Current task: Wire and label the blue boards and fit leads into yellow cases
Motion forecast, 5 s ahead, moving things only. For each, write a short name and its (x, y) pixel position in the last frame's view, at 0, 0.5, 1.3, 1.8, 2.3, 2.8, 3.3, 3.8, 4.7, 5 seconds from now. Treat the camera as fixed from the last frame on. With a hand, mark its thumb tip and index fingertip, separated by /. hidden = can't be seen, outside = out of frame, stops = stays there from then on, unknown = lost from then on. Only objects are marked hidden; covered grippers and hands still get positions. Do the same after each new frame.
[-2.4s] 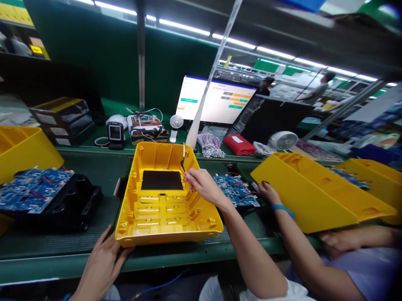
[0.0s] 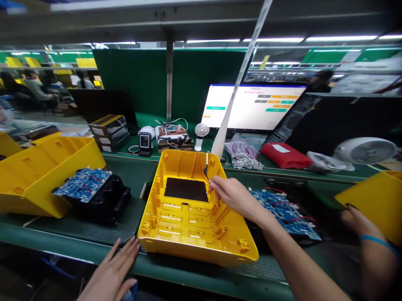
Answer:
red and black lead: (207, 171) (212, 147) (196, 160) (186, 168) (187, 174) (189, 174) (197, 174) (198, 172) (161, 156) (155, 158)
blue circuit board on black base: (88, 189) (88, 189) (88, 189) (88, 189) (88, 189) (88, 189) (88, 189) (88, 189) (158, 201) (157, 201)
left hand: (133, 272)/(144, 246) (140, 278)/(152, 241) (179, 298)/(190, 254) outside/(212, 262) (165, 244)/(160, 222) (143, 241)/(133, 228) (168, 259)/(161, 237) (211, 282)/(198, 246) (149, 215)/(142, 199) (148, 216)/(142, 200)
right hand: (211, 182)/(213, 190) (220, 146)/(222, 157) (198, 170)/(197, 169) (188, 189)/(188, 189) (198, 194)/(200, 195) (196, 193)/(197, 195) (210, 189)/(210, 191) (212, 191)/(212, 193) (151, 167)/(154, 168) (145, 171)/(149, 172)

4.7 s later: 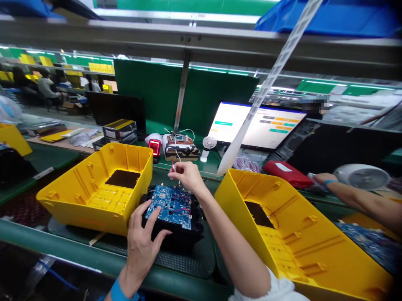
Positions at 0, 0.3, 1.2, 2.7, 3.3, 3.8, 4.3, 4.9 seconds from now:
red and black lead: (177, 165) (169, 166) (169, 168) (178, 183) stops
white cable: (178, 155) (178, 155) (178, 155) (171, 180) (181, 177) (183, 178) (187, 180) (186, 183)
blue circuit board on black base: (171, 210) (170, 210) (171, 210) (171, 204) (172, 204) (170, 203) (166, 204) (161, 204)
left hand: (164, 224)/(160, 207) (163, 225)/(160, 207) (163, 223)/(161, 207) (160, 223)/(151, 210) (155, 222)/(152, 208) (154, 219)/(154, 207) (153, 221)/(152, 213) (150, 218)/(151, 213)
right hand: (168, 174)/(172, 176) (161, 178)/(165, 180) (159, 180)/(164, 182) (154, 215)/(156, 219) (155, 214)/(156, 223) (158, 214)/(159, 223) (159, 215)/(159, 222) (158, 225)/(157, 218)

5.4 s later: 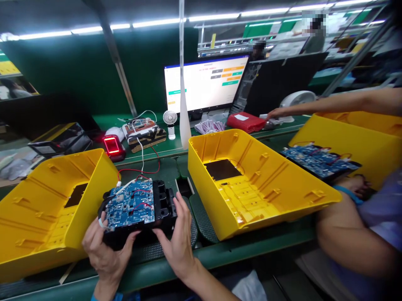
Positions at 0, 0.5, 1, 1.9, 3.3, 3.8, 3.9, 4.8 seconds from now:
white cable: (141, 173) (124, 176) (116, 178) (122, 175) (113, 176) stops
left hand: (136, 227)/(105, 221) (113, 229)/(109, 220) (109, 227)/(113, 226) (131, 225)/(113, 222) (132, 223)/(97, 225) (131, 223)/(89, 236) (131, 223)/(90, 232) (132, 225)/(103, 225)
right hand: (159, 225)/(176, 199) (159, 222)/(168, 200) stops

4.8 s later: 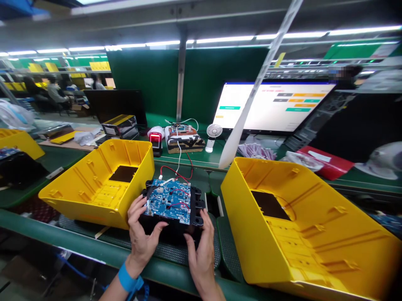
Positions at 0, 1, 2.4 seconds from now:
long white label strip: (258, 84) outside outside
left hand: (164, 219)/(146, 208) (178, 185)/(177, 168) (168, 118)/(164, 116)
right hand: (189, 231)/(201, 213) (252, 97)/(252, 98) (265, 117)/(257, 114)

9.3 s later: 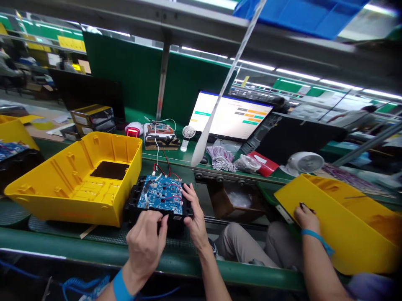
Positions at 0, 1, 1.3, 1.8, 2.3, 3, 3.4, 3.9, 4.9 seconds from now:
red and black lead: (167, 167) (167, 167) (167, 167) (160, 156) (160, 155) (167, 163) (183, 159) (205, 139) (185, 158)
white cable: (156, 163) (156, 163) (150, 158) (133, 153) (133, 153) (133, 153) hidden hidden hidden
blue circuit board on black base: (161, 198) (163, 198) (153, 194) (159, 199) (156, 200) (198, 196) stops
yellow plastic case: (85, 180) (85, 180) (85, 180) (85, 180) (85, 180) (85, 180) (85, 180) (85, 180) (135, 198)
left hand: (164, 217)/(162, 214) (150, 213)/(145, 204) (149, 214)/(145, 205) (148, 214)/(156, 205) (146, 215)/(159, 205) (140, 276)/(144, 239) (157, 273)/(165, 245) (188, 281)/(189, 251) (150, 227)/(150, 224)
right hand: (183, 216)/(182, 190) (177, 203)/(177, 190) (149, 190)/(153, 199) (149, 168)/(158, 173) (151, 162)/(156, 170) (170, 162)/(174, 166) (189, 155)/(193, 158) (211, 140)/(210, 147) (185, 159)/(188, 165)

